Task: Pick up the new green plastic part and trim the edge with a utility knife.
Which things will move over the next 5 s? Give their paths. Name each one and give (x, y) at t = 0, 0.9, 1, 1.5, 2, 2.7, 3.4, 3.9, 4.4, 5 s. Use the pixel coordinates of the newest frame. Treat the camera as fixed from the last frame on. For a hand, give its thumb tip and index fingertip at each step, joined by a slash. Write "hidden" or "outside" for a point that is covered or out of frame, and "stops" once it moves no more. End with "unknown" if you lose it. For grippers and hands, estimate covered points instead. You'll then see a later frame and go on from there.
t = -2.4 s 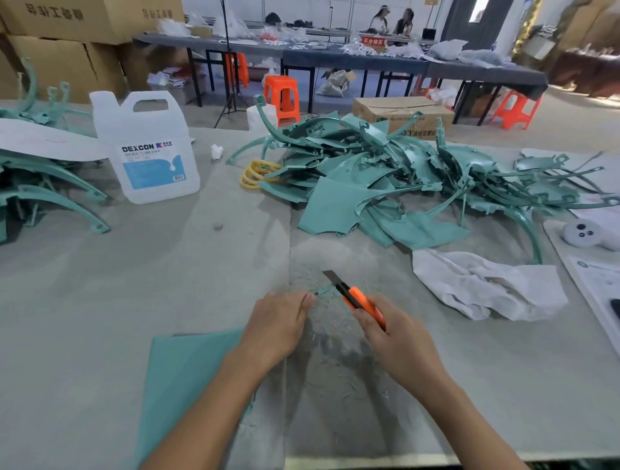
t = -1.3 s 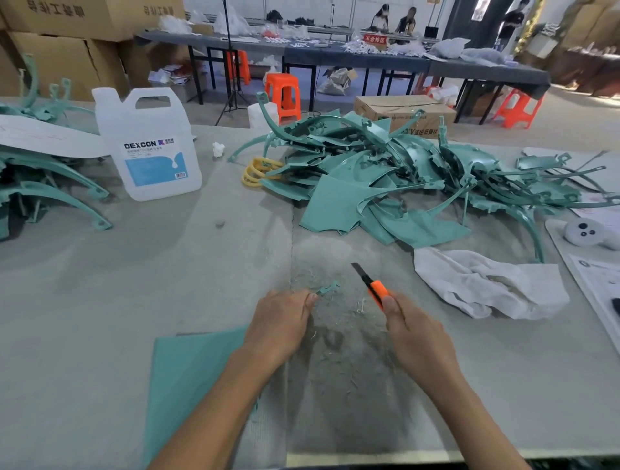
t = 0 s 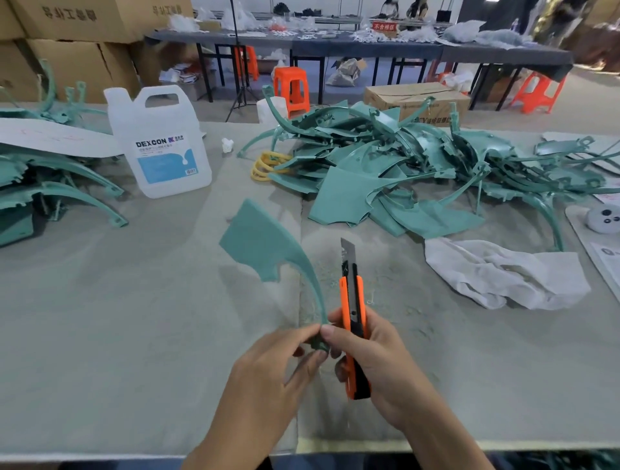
green plastic part with curved arm: (263, 242) (254, 255) (250, 256) (262, 252) (267, 253) (270, 282) (253, 299) (247, 293) (251, 292) (253, 298)
orange utility knife: (354, 320) (347, 334) (345, 340) (394, 279) (349, 252) (335, 267) (354, 239) (282, 277) (357, 240) (323, 243)
left hand: (326, 354)/(322, 319) (212, 260)/(200, 251) (213, 232)/(209, 233) (238, 259)/(221, 262) (239, 288)/(255, 249) (245, 314)/(255, 280) (244, 328)/(251, 289) (250, 304)/(258, 286) (251, 314)/(252, 283) (255, 319)/(258, 289)
right hand: (318, 332)/(326, 323) (308, 343)/(304, 315) (310, 349)/(302, 321) (368, 299)/(370, 290) (345, 270)/(340, 263) (335, 273)/(341, 283) (354, 240)/(361, 254) (280, 285)/(287, 300) (356, 240)/(364, 256) (318, 246)/(327, 261)

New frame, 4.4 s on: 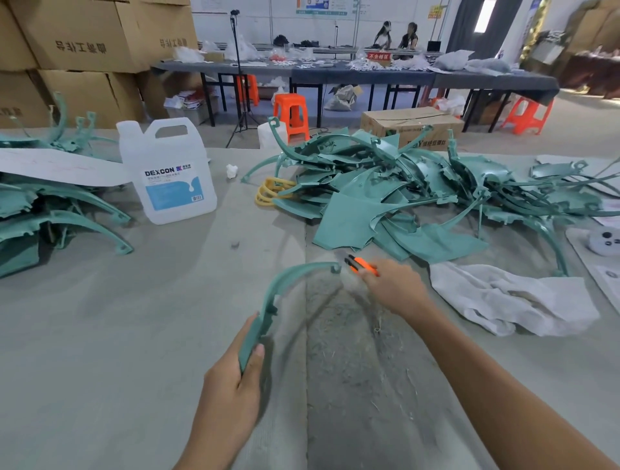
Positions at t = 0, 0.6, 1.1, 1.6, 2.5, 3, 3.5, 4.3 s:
green plastic part with curved arm: (260, 322) (261, 329) (267, 321) (270, 330) (243, 329) (290, 316) (298, 302) (244, 276)
orange utility knife: (363, 266) (330, 270) (333, 276) (331, 294) (358, 262) (314, 279) (339, 268) (338, 328)
left hand: (260, 345)/(260, 313) (264, 351)/(266, 319) (245, 358)/(255, 312) (243, 370)/(251, 322) (242, 349)/(241, 312) (288, 333)/(293, 321) (277, 337)/(288, 307) (234, 284)/(242, 312)
right hand: (363, 266)/(371, 282) (325, 273)/(334, 287) (331, 280)/(328, 276) (329, 302)/(324, 299) (357, 264)/(366, 270) (316, 291)/(309, 281) (306, 291)/(314, 267) (338, 342)/(326, 334)

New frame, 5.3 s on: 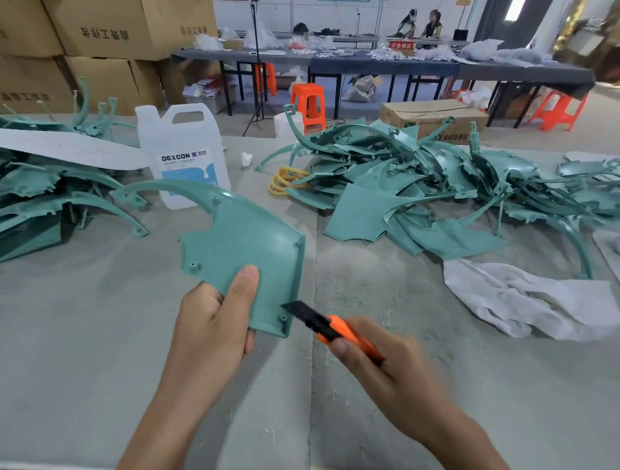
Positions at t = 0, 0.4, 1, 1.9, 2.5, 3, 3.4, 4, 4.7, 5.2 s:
green plastic part with curved arm: (247, 252) (268, 265) (256, 260) (309, 303) (294, 290) (236, 301) (318, 292) (321, 295) (300, 307) (292, 300)
orange utility knife: (339, 331) (358, 252) (342, 258) (372, 321) (372, 307) (363, 320) (393, 319) (381, 311) (352, 312) (345, 312)
left hand: (248, 268)/(250, 323) (258, 286)/(243, 350) (234, 267)/(237, 299) (302, 321)/(291, 273) (263, 301)/(287, 281) (268, 313)/(299, 290) (278, 314)/(305, 290) (286, 314)/(307, 295) (300, 347)/(294, 299) (288, 317)/(290, 283)
right hand: (337, 344)/(330, 338) (351, 255)/(357, 267) (336, 259)/(331, 278) (337, 313)/(347, 315) (369, 307)/(362, 300) (364, 323)/(367, 338) (391, 316)/(392, 336) (380, 308)/(388, 329) (345, 279)/(330, 297) (345, 320)/(338, 320)

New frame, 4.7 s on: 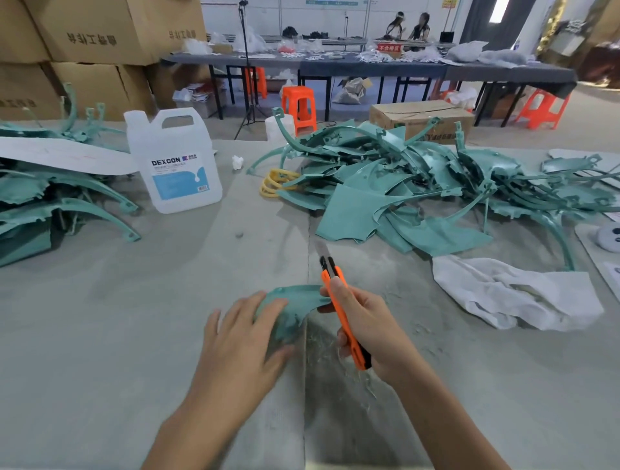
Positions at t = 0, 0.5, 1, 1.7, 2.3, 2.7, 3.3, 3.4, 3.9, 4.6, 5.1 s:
green plastic part with curved arm: (291, 305) (283, 299) (274, 302) (286, 297) (278, 301) (271, 300) (321, 340) (323, 352) (308, 349) (306, 354) (311, 350)
orange utility knife: (342, 308) (335, 309) (324, 313) (345, 293) (324, 305) (374, 274) (327, 264) (321, 285) (317, 309) (314, 314) (332, 304)
left hand: (292, 344)/(285, 297) (280, 316)/(281, 283) (274, 314)/(276, 285) (279, 315)/(281, 283) (277, 315)/(280, 285) (272, 316)/(279, 288) (304, 325)/(314, 351) (307, 330)/(322, 356) (267, 359)/(278, 338) (273, 353)/(281, 342) (273, 355)/(281, 346)
right hand: (333, 276)/(320, 294) (335, 316)/(328, 316) (320, 318)/(323, 325) (338, 300)/(339, 308) (318, 310)/(321, 322) (365, 274)/(366, 287) (313, 276)/(319, 263) (310, 298)/(328, 298) (313, 314)/(313, 303) (311, 316)/(313, 308) (328, 305)/(327, 296)

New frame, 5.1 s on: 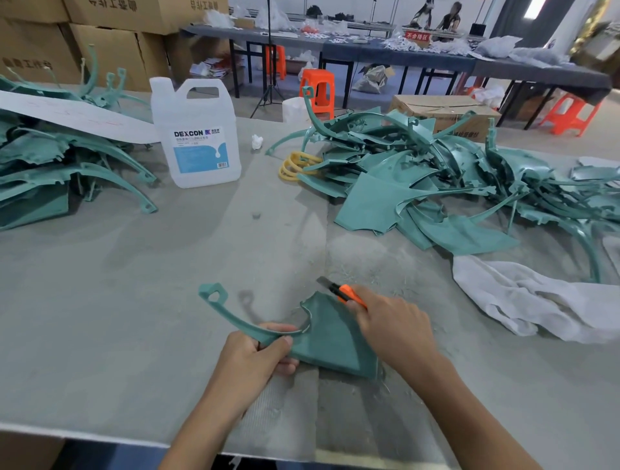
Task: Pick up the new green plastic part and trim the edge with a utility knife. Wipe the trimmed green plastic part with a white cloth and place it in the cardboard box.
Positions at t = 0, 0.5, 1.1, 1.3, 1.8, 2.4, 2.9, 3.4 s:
green plastic part with curved arm: (327, 339) (332, 338) (324, 330) (323, 327) (328, 317) (340, 309) (345, 310) (341, 303)
orange utility knife: (349, 295) (363, 294) (444, 328) stops
white cloth: (536, 301) (536, 301) (536, 301) (550, 304) (478, 245) (415, 272) (374, 265) (404, 242)
left hand: (288, 340)/(297, 332) (286, 341)/(297, 332) (278, 323)/(279, 310) (283, 323)/(285, 305) (288, 303)/(304, 300) (305, 300)/(314, 274) (315, 296)/(319, 262) (304, 296)/(304, 261)
right hand: (347, 296)/(346, 286) (362, 295)/(361, 288) (480, 280)/(501, 270) (520, 299)/(535, 297) (485, 240)/(476, 214) (403, 265)/(417, 265) (381, 264)/(379, 260) (394, 251)/(391, 239)

